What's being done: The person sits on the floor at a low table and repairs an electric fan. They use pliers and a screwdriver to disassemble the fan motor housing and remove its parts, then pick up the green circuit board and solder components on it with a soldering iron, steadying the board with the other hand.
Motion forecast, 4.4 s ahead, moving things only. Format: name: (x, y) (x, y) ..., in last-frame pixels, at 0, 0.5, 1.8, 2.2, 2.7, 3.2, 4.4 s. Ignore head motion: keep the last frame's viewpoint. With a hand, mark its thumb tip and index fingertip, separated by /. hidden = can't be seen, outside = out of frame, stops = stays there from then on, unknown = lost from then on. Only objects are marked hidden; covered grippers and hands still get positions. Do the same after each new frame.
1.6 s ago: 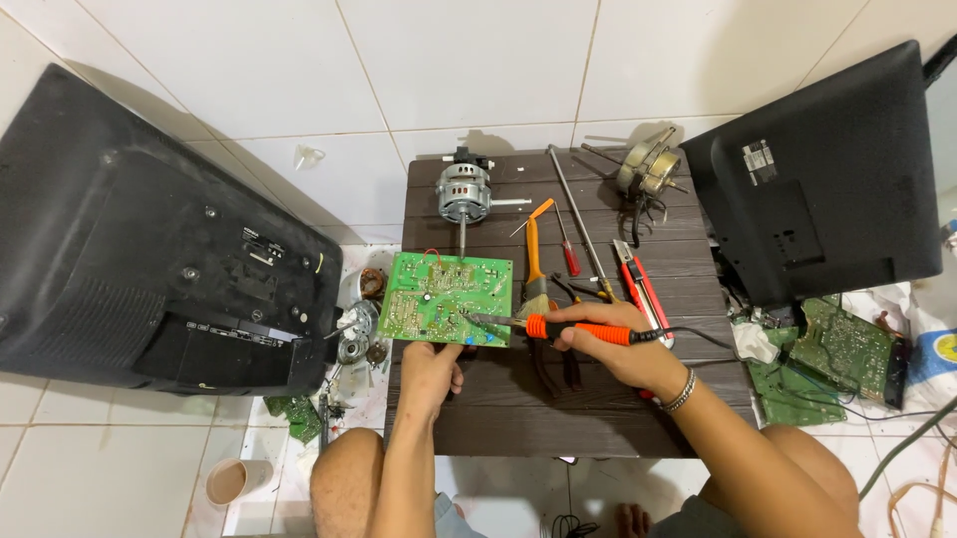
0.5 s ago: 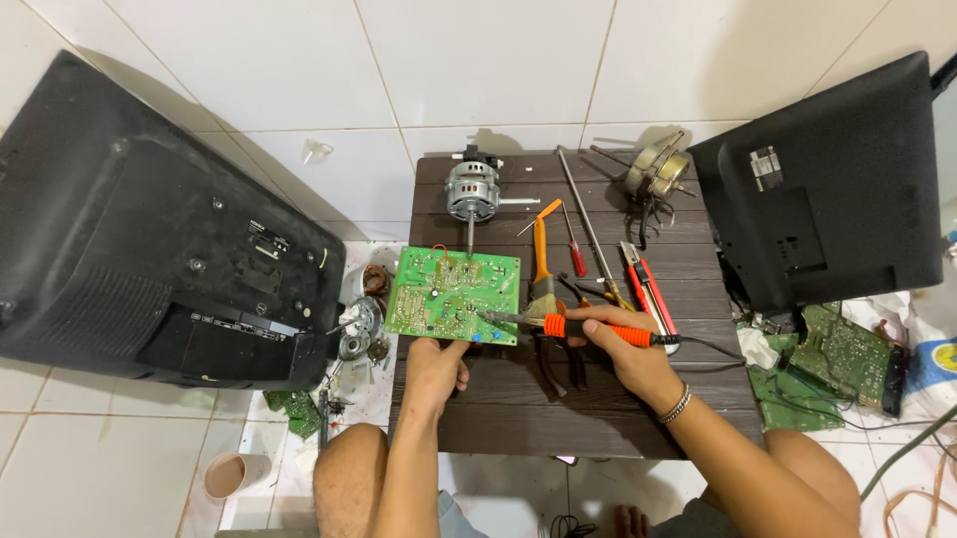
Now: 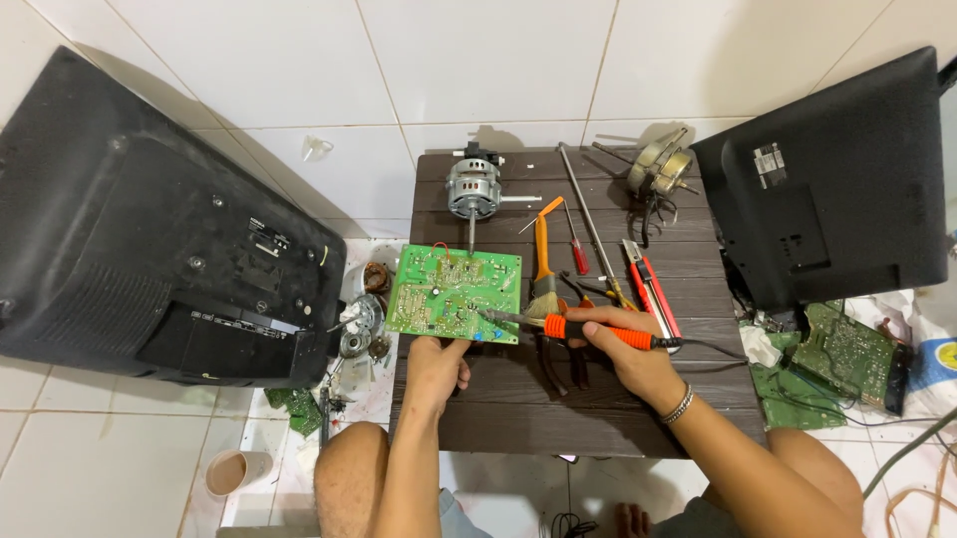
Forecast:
orange soldering iron: (577, 329) (577, 335) (663, 270) (576, 280) (613, 275) (611, 269) (556, 347)
left hand: (466, 336)/(468, 355) (466, 339)/(468, 354) (473, 343)/(478, 360) (509, 355)/(518, 374) (579, 321)/(565, 302) (479, 318)/(479, 315) (471, 323)/(476, 332)
right hand: (584, 330)/(566, 319) (578, 335)/(563, 325) (663, 276)/(656, 251) (588, 326)/(569, 275) (592, 314)/(598, 264) (601, 301)/(591, 260) (543, 355)/(538, 346)

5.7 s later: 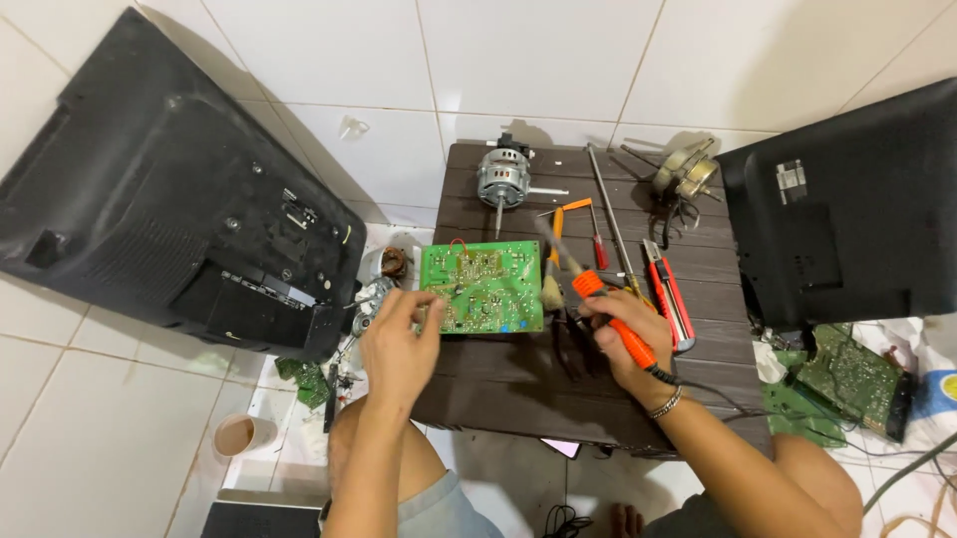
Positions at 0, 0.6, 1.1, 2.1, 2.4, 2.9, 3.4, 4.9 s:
orange soldering iron: (604, 303) (591, 306) (599, 318) (594, 324) stops
short piece of solder wire: (453, 290) (465, 290) (477, 293) (488, 296) stops
left hand: (440, 306)/(441, 306) (472, 297)/(469, 300) (479, 300)/(475, 304) (478, 300)/(475, 304) (479, 300)/(474, 304) (478, 299)/(475, 303) (476, 297)/(473, 300) (480, 304)/(477, 308)

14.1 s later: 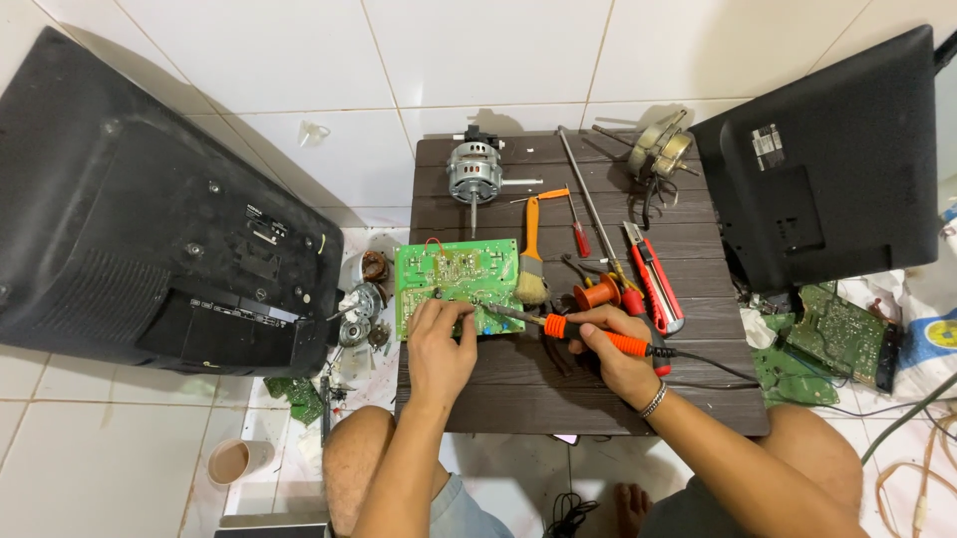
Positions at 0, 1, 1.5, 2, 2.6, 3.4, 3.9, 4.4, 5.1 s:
left hand: (467, 315)/(473, 312) (469, 309)/(473, 306) (450, 312)/(448, 294) (464, 305)/(463, 303) (467, 311)/(467, 312) stops

